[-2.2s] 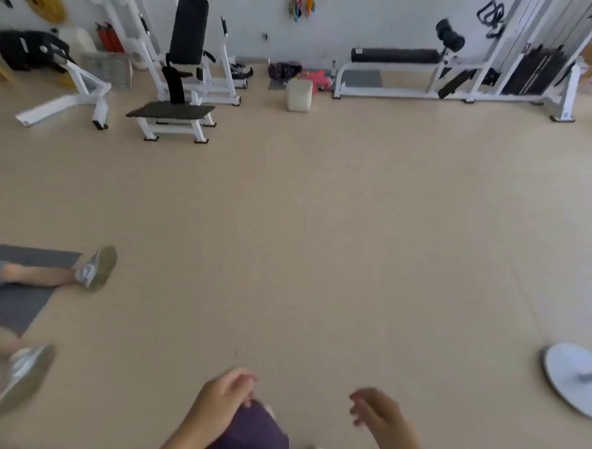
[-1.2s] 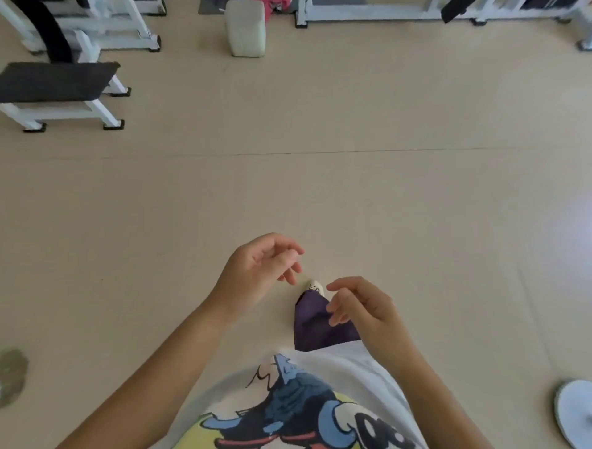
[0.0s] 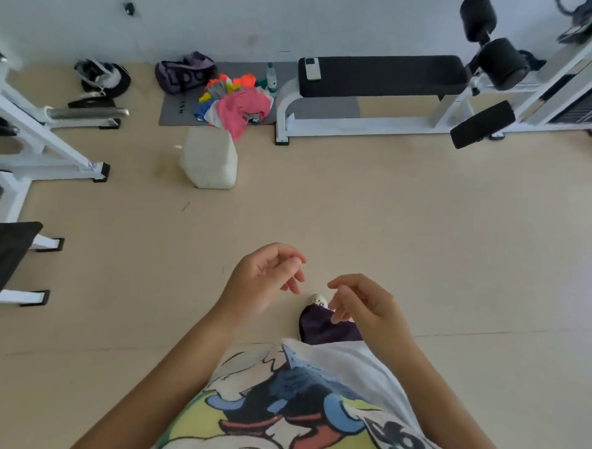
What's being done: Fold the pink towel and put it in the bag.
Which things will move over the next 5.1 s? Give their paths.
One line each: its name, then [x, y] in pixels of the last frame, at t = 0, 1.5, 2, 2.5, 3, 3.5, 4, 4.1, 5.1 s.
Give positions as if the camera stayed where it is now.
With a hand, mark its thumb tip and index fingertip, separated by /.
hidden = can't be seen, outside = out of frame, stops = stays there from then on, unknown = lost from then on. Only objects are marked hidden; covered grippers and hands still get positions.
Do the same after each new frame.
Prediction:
pink towel: [242, 109] [242, 109] [242, 109] [242, 109] [235, 98] [203, 40] [190, 55] [192, 53] [199, 49]
left hand: [296, 263]/[305, 266] outside outside [229, 85]/[229, 86] [234, 86]/[232, 86] [203, 30]/[200, 28] [194, 30]/[192, 27] [196, 31]/[194, 27] [195, 30]/[194, 34]
right hand: [342, 291]/[331, 292] outside outside [237, 82]/[237, 83] [237, 82]/[239, 83] [207, 39]/[212, 40] [195, 26]/[196, 38] [197, 29]/[201, 39] [208, 26]/[209, 28]

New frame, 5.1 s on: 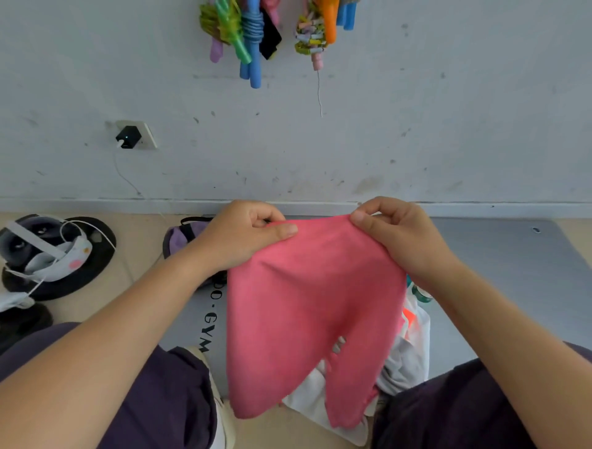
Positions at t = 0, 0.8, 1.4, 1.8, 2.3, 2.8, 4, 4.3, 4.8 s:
pink towel: [313, 305] [304, 279] [278, 288] [311, 300] [289, 283] [328, 319] [316, 307] [315, 305] [312, 321]
left hand: [296, 226]/[291, 236] [295, 228]/[293, 220] [258, 194]/[248, 217] [307, 230]/[304, 240] [284, 243]/[283, 215] [309, 266]/[304, 263] [311, 239]/[317, 241] [314, 239]/[328, 237] [319, 266]/[324, 259]
right hand: [352, 214]/[354, 221] [329, 241]/[318, 226] [317, 260]/[320, 271] [322, 246]/[309, 243] [325, 243]/[324, 235] [324, 254]/[326, 258] [319, 261]/[317, 261] [322, 243]/[326, 242] [325, 264]/[322, 253]

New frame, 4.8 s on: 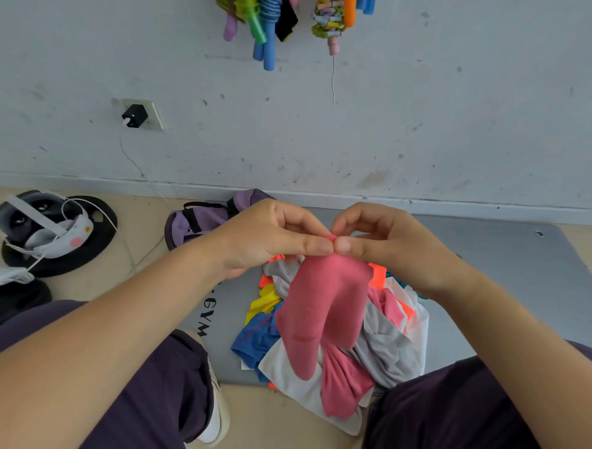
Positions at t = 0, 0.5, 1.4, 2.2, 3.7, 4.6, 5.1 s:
pink towel: [322, 304] [323, 277] [321, 259] [316, 257] [329, 289] [341, 262] [334, 241]
left hand: [331, 249]/[336, 244] [293, 220]/[290, 214] [253, 213]/[260, 213] [234, 186]/[233, 189] [338, 246]/[336, 234] [290, 224]/[291, 224] [312, 182]/[314, 189]
right hand: [337, 248]/[333, 237] [345, 254]/[352, 253] [382, 230]/[379, 230] [399, 203]/[399, 207] [332, 244]/[345, 243] [371, 232]/[373, 211] [389, 191]/[385, 201]

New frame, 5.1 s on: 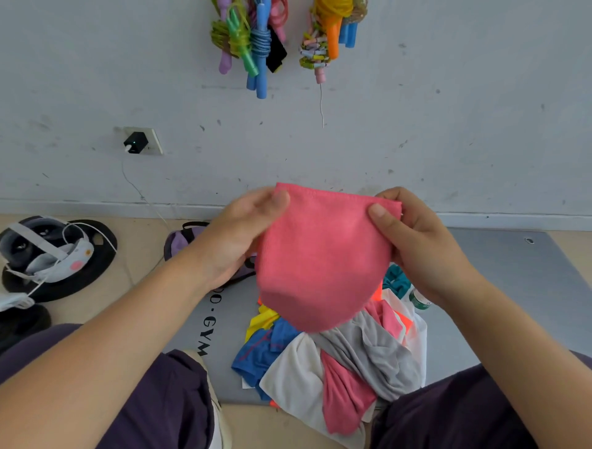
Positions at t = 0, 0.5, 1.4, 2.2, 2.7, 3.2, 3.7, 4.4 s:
pink towel: [324, 255] [320, 250] [317, 255] [324, 270] [314, 266] [322, 264] [311, 253] [298, 238]
left hand: [301, 202]/[304, 207] [297, 215]/[299, 221] [289, 235]/[290, 211] [298, 209]/[304, 214] [294, 217]/[286, 212] [303, 253]/[298, 227] [292, 212]/[285, 219] [303, 239]/[297, 222]
right hand: [372, 206]/[370, 216] [361, 220]/[343, 219] [358, 240]/[355, 220] [371, 204]/[365, 216] [354, 234]/[369, 179] [348, 255]/[344, 230] [341, 259]/[337, 245] [319, 242]/[330, 233]

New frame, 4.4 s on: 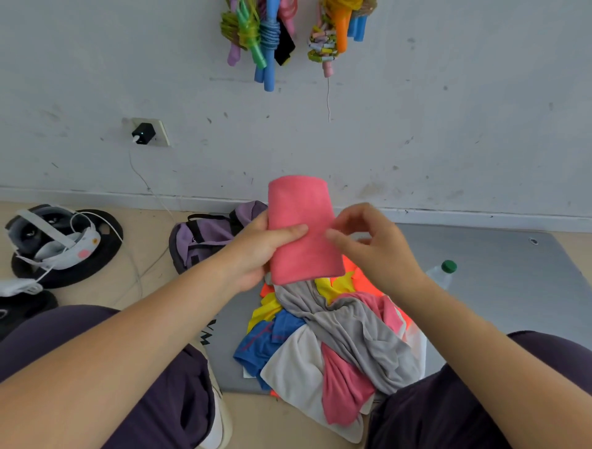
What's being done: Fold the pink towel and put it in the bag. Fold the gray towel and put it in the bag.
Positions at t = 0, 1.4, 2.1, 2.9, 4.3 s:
pink towel: [303, 229] [265, 245] [275, 238] [242, 255] hidden
purple duffel bag: [211, 239] [223, 235] [237, 231] [238, 222] [242, 200]
left hand: [308, 230]/[302, 214] [235, 259]/[211, 272] [233, 230]/[226, 212] [230, 243]/[213, 217] [233, 217]/[217, 205]
right hand: [324, 232]/[334, 224] [261, 239]/[266, 240] [273, 232]/[280, 233] [241, 257]/[246, 254] [280, 206]/[285, 192]

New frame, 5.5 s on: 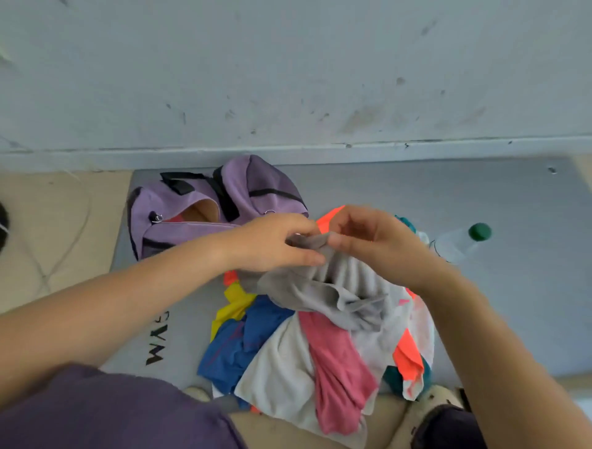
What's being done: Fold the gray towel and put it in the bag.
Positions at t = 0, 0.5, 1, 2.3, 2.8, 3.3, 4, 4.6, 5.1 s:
gray towel: [319, 282] [369, 335] [341, 352] [317, 356] [357, 366] [339, 347] [309, 340] [338, 363] [294, 322]

